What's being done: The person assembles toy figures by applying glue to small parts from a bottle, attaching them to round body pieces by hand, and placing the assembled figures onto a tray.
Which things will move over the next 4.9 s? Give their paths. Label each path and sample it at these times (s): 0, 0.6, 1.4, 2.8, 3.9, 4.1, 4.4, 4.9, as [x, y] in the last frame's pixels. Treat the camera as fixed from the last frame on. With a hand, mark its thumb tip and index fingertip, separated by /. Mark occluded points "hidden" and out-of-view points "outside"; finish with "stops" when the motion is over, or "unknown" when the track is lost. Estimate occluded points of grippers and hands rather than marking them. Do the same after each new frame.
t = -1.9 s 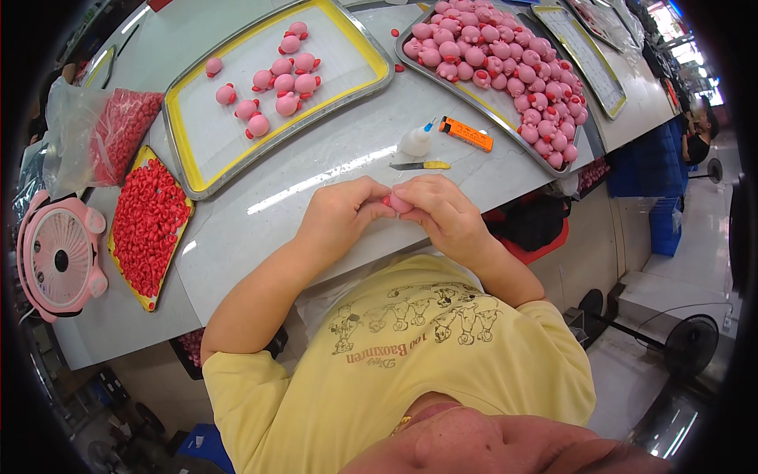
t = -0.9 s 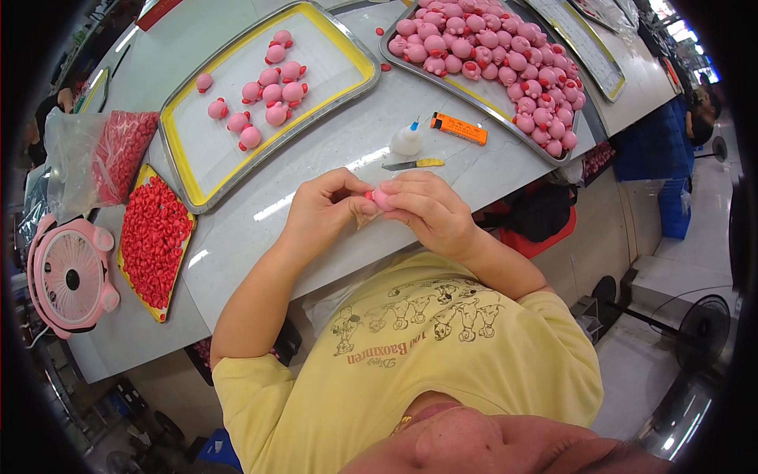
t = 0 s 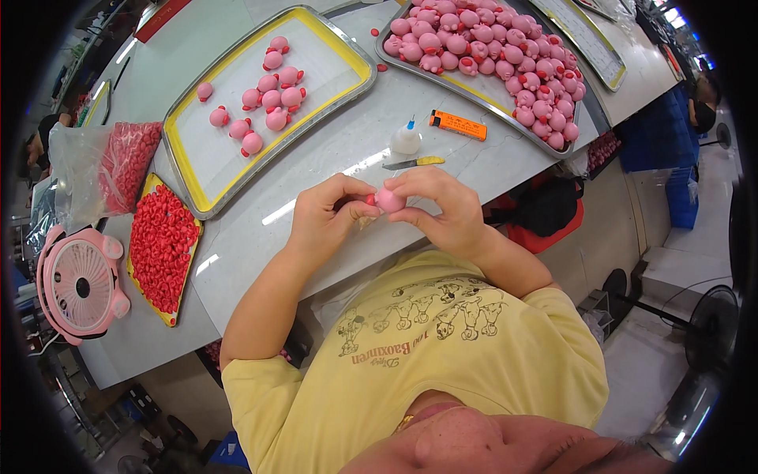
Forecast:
white glue bottle with blue nozzle: [406, 140] [406, 140] [406, 140] [406, 140] [406, 140] [407, 139] [421, 150] [429, 157]
round pink toy body: [390, 199] [385, 209] [382, 211] [394, 182] [261, 126] stops
small red toy part: [371, 199] [366, 210] [379, 201] [388, 173] hidden hidden hidden hidden
handful of small red toy parts: hidden hidden hidden hidden [311, 184] [331, 187] [341, 217] hidden
left hand: [369, 204]/[367, 193] [366, 213]/[363, 204] [382, 210]/[385, 180] [381, 187]/[380, 175] [292, 153]/[312, 150] [321, 162]/[335, 158] [341, 172]/[364, 171] [358, 181]/[357, 159]
right hand: [395, 218]/[398, 194] [389, 229]/[393, 201] [403, 202]/[393, 193] [406, 192]/[404, 160] [425, 154]/[439, 119] [406, 154]/[411, 121] [410, 169]/[412, 136] [420, 175]/[425, 150]

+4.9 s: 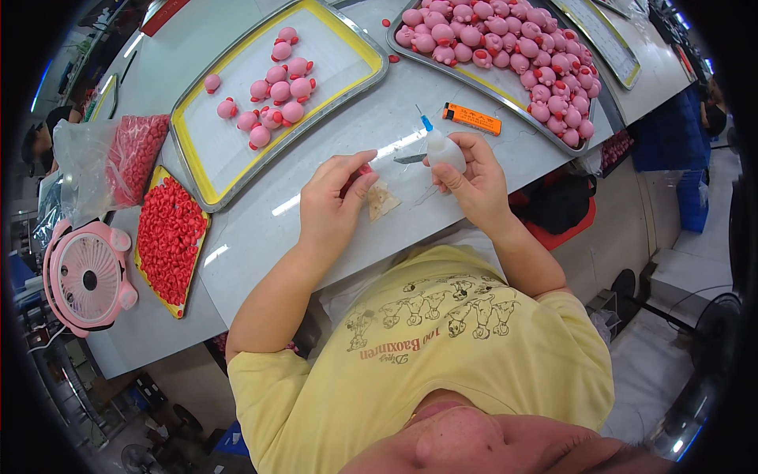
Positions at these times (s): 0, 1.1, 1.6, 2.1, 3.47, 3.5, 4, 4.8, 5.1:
white glue bottle with blue nozzle: [443, 150] [443, 187] [441, 189] [446, 188] [419, 139] stops
round pink toy body: hidden hidden hidden hidden [551, 103] [551, 105] [424, 177] [381, 199] [378, 202]
small red toy part: [365, 171] [370, 171] [370, 175] [367, 181] [385, 180] [385, 181] [396, 189] [382, 205] [381, 201]
left hand: [372, 175]/[371, 152] [370, 179]/[366, 162] [371, 180]/[366, 164] [367, 184]/[363, 173] [388, 185]/[381, 170] [389, 186]/[382, 171] [395, 199]/[391, 182] [378, 196]/[377, 195] [378, 195]/[374, 190]
right hand: [436, 169]/[441, 144] [422, 190]/[440, 169] [419, 193]/[437, 172] [422, 191]/[436, 173] [541, 106]/[563, 88] [536, 109]/[559, 89] [425, 195]/[422, 163] [402, 214]/[391, 199] [391, 220]/[390, 203]

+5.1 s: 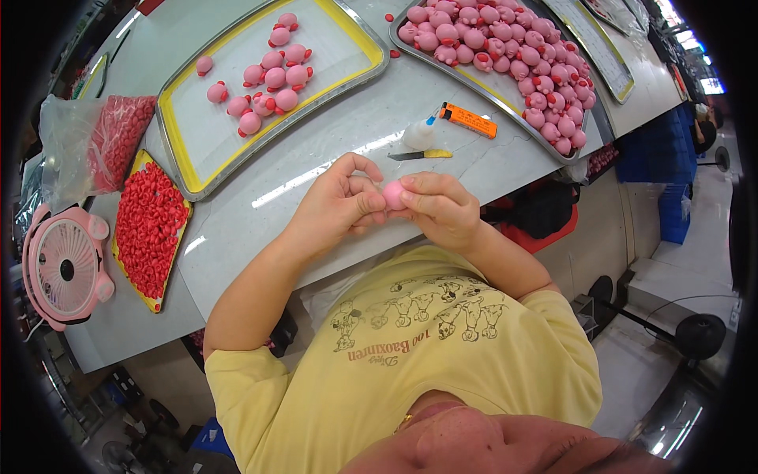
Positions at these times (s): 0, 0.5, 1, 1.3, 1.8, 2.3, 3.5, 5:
white glue bottle with blue nozzle: [418, 135] [418, 135] [418, 135] [418, 135] [421, 138] [435, 161] [446, 158] [445, 161]
round pink toy body: [394, 196] [398, 188] [400, 184] [320, 95] [321, 81] stops
small red toy part: hidden hidden hidden hidden hidden [357, 167] [362, 152] hidden
handful of small red toy parts: hidden hidden hidden [308, 165] [347, 206] hidden [341, 187] hidden
left hand: [385, 189]/[379, 183] [378, 175]/[381, 184] [385, 179]/[386, 195] [314, 129]/[337, 133] [350, 169]/[365, 181] [360, 172]/[374, 156] [356, 154]/[365, 138] [372, 154]/[385, 151]
right hand: [395, 216]/[399, 198] [399, 204]/[409, 179] [398, 208]/[406, 181] [413, 205]/[426, 175] [423, 157]/[444, 121] [427, 179]/[441, 146] [446, 173]/[456, 148] [449, 175]/[458, 150]

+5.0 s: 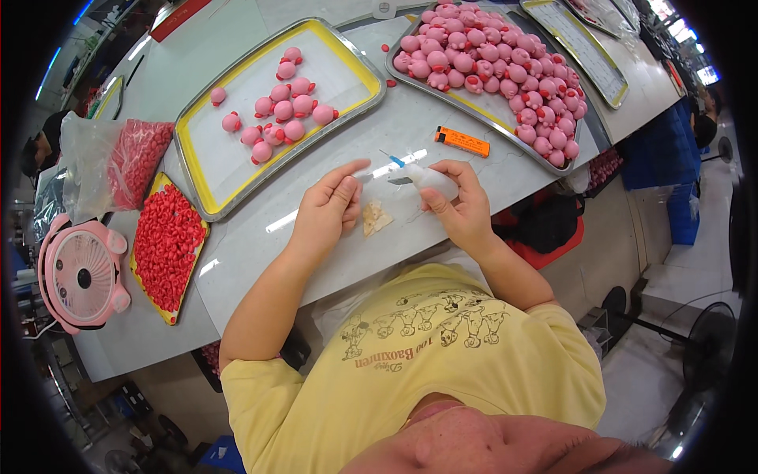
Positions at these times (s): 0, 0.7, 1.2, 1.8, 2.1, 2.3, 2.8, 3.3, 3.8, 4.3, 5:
white glue bottle with blue nozzle: [431, 181] [442, 192] [433, 202] [428, 203] [432, 203] [433, 202] [432, 154] [424, 153] stops
round pink toy body: hidden hidden hidden hidden hidden hidden hidden [535, 129] [486, 151] [383, 204] [377, 223]
small red toy part: hidden [357, 188] [360, 190] [358, 194] [358, 195] [357, 195] [362, 184] [375, 196] [363, 200] [364, 206] [365, 223]
left hand: [358, 179]/[369, 176] [361, 197]/[362, 180] [363, 198]/[364, 180] [360, 201]/[362, 185] [359, 201]/[362, 183] [359, 200]/[361, 184] [367, 191]/[365, 178] [378, 204]/[375, 190] [366, 211]/[366, 193] [369, 217]/[368, 195] [366, 227]/[365, 194]
right hand: [423, 192]/[432, 170] [433, 194]/[440, 173] [414, 205]/[429, 186] [407, 203]/[419, 187] [410, 203]/[419, 186] [410, 204]/[422, 187] [420, 160]/[429, 133] [515, 130]/[534, 121] [473, 157]/[492, 137] [385, 218]/[383, 190] [383, 231]/[375, 217]

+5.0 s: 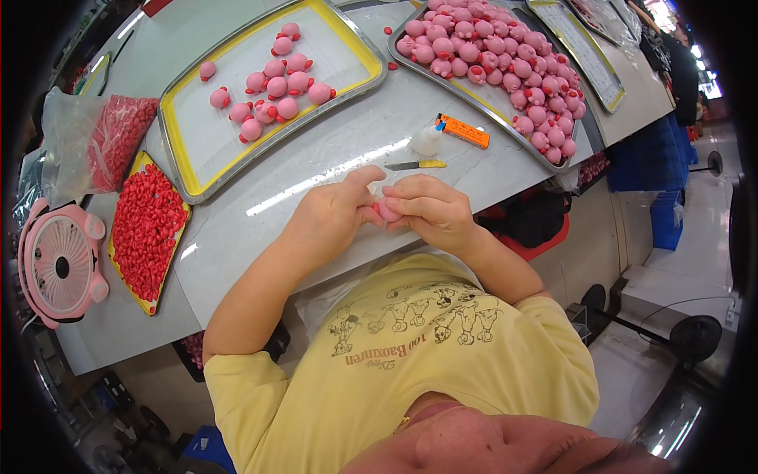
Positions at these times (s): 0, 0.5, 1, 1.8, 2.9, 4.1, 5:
round pink toy body: [390, 209] [393, 203] [393, 194] [252, 122] hidden hidden [258, 93]
small red toy part: [377, 207] [381, 199] [383, 190] hidden hidden hidden hidden
small red toy part: hidden hidden hidden hidden hidden [456, 162] [369, 160]
handful of small red toy parts: hidden hidden hidden [274, 151] [385, 165] hidden [347, 174]
left hand: [376, 212]/[379, 174] [379, 209]/[380, 176] [381, 202]/[381, 182] [247, 115]/[261, 106] [384, 153]/[398, 126] [457, 166]/[460, 152] [371, 168]/[370, 150]
right hand: [393, 218]/[389, 202] [394, 214]/[395, 198] [393, 202]/[400, 185] [561, 86]/[588, 77] [556, 71]/[573, 52] [577, 108]/[566, 99] [451, 155]/[452, 123]

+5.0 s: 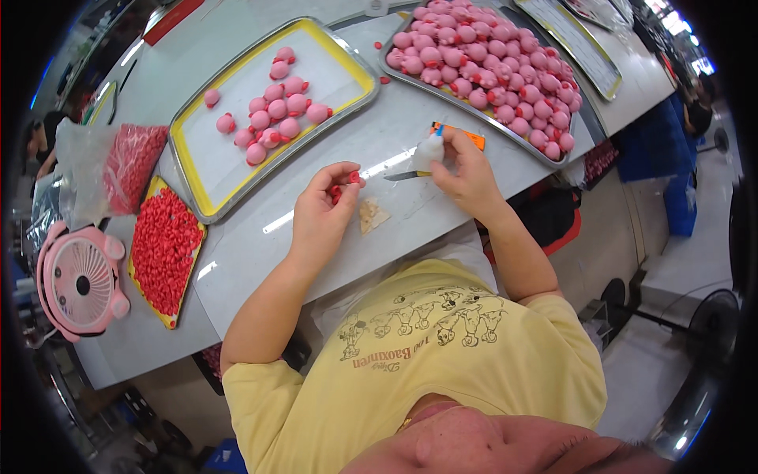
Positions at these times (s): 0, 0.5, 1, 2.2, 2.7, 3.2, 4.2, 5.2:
white glue bottle with blue nozzle: [430, 150] [425, 175] [430, 193] [441, 177] [404, 150] stops
round pink toy body: hidden hidden hidden hidden hidden [477, 78] [365, 208] [365, 201]
small red toy part: [354, 178] [336, 182] [337, 187] [337, 180] [348, 174] [349, 185] [352, 206] [353, 206]
handful of small red toy parts: [335, 192] [318, 194] [317, 202] hidden hidden hidden hidden hidden
left hand: [356, 185]/[355, 168] [337, 190]/[337, 175] [336, 195]/[336, 178] [338, 187]/[338, 172] [348, 181]/[347, 168] [351, 191]/[350, 178] [350, 214]/[351, 196] [354, 218]/[348, 202]
right hand: [430, 166]/[429, 135] [398, 190]/[408, 162] [387, 203]/[400, 179] [402, 179]/[415, 155] [452, 112]/[463, 89] [480, 85]/[472, 60] [366, 216]/[358, 199] [368, 209]/[363, 197]

